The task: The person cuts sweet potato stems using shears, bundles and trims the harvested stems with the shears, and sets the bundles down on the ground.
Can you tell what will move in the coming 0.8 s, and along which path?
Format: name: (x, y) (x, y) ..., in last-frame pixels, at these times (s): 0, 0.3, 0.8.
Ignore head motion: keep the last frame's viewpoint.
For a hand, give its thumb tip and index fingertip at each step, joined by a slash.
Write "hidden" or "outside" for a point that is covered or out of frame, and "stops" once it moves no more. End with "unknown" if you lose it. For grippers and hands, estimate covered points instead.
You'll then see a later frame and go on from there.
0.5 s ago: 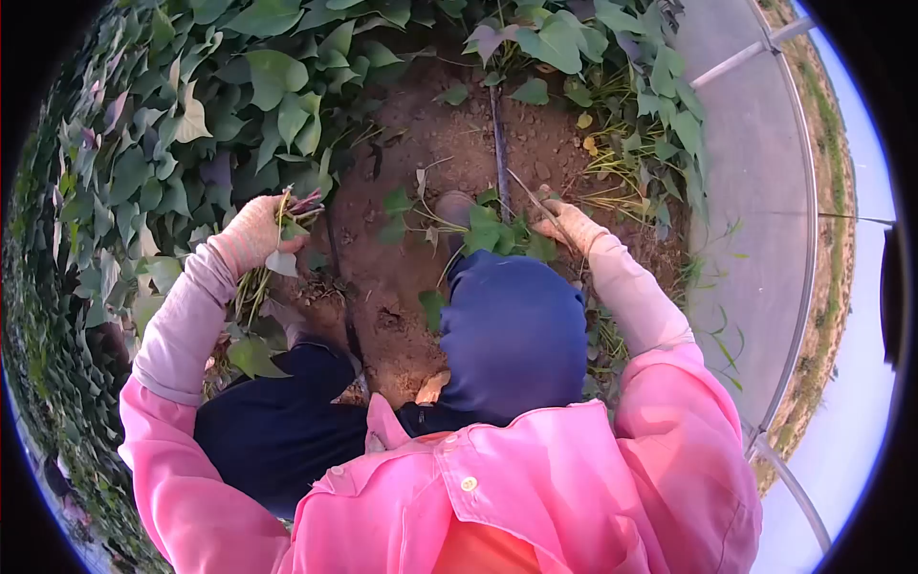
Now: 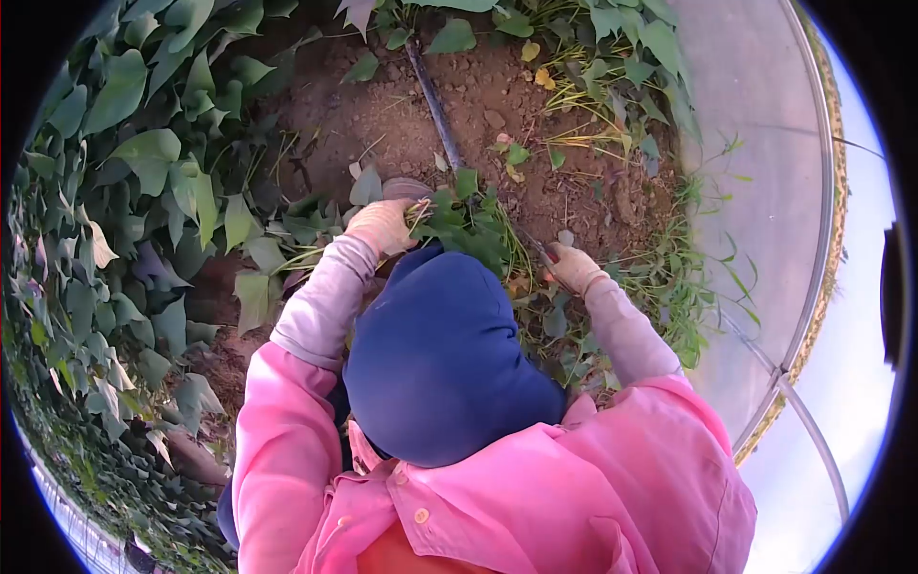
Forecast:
shears with red handles: (539, 250) (518, 227) (519, 264)
bundle of cut sweet potato stems: (341, 244) (353, 255) (347, 268)
left hand: (413, 243)/(411, 206) (400, 231)/(390, 211) (410, 260)/(393, 231)
right hand: (542, 263)/(550, 253) (514, 248)/(516, 223) (503, 258)/(501, 266)

